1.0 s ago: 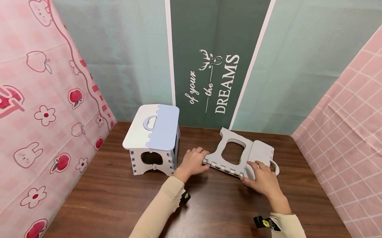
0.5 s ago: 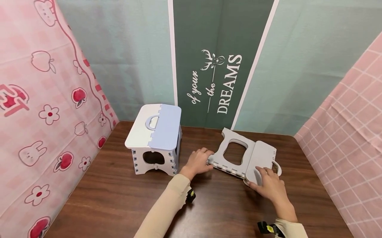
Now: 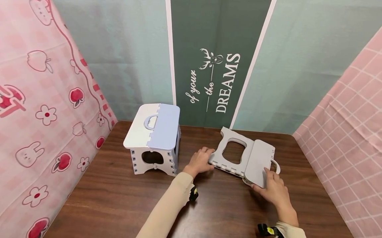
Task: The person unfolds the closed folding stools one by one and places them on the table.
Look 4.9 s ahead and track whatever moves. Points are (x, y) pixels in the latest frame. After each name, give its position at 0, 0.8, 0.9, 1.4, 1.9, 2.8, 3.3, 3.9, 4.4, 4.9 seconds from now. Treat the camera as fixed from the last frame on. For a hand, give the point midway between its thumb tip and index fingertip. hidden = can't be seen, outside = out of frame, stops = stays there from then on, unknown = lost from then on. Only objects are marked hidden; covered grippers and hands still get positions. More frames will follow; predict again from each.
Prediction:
gray folding stool: (246, 156) (245, 157) (245, 157) (245, 158) (247, 158) (251, 152) (252, 149) (252, 146) (252, 144) (248, 142)
left hand: (218, 159) (213, 160) (213, 161) (212, 162) (213, 166) (218, 168) (221, 170) (224, 172) (226, 175) (229, 177)
right hand: (265, 179) (268, 188) (267, 188) (269, 190) (274, 187) (282, 171) (284, 167) (283, 162) (279, 158) (274, 152)

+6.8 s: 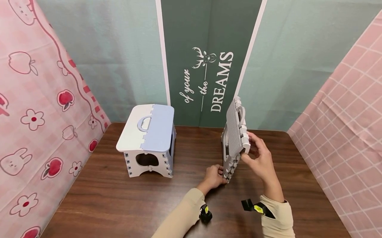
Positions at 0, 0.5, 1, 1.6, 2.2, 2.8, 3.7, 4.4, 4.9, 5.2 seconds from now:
left hand: (230, 178) (230, 171) (235, 167) (235, 168) (234, 168) (234, 169) (232, 170) (227, 170) (225, 170) (224, 170)
right hand: (250, 145) (252, 145) (252, 145) (250, 147) (248, 158) (240, 165) (240, 167) (246, 170) (249, 171) (252, 171)

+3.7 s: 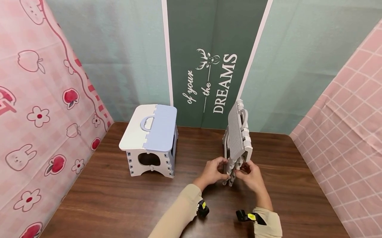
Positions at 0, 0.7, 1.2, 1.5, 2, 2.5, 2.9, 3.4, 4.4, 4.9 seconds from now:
left hand: (233, 172) (229, 172) (227, 172) (226, 172) (224, 172) (223, 171) (220, 170) (220, 169) (222, 162) (229, 149)
right hand: (242, 169) (248, 172) (251, 173) (254, 174) (256, 173) (258, 172) (258, 171) (258, 171) (263, 165) (269, 152)

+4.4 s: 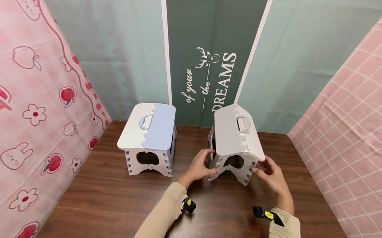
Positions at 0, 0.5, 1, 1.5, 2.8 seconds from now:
left hand: (221, 161) (228, 149) (237, 150) (241, 151) (239, 154)
right hand: (262, 164) (268, 151) (258, 147) (253, 148) (250, 153)

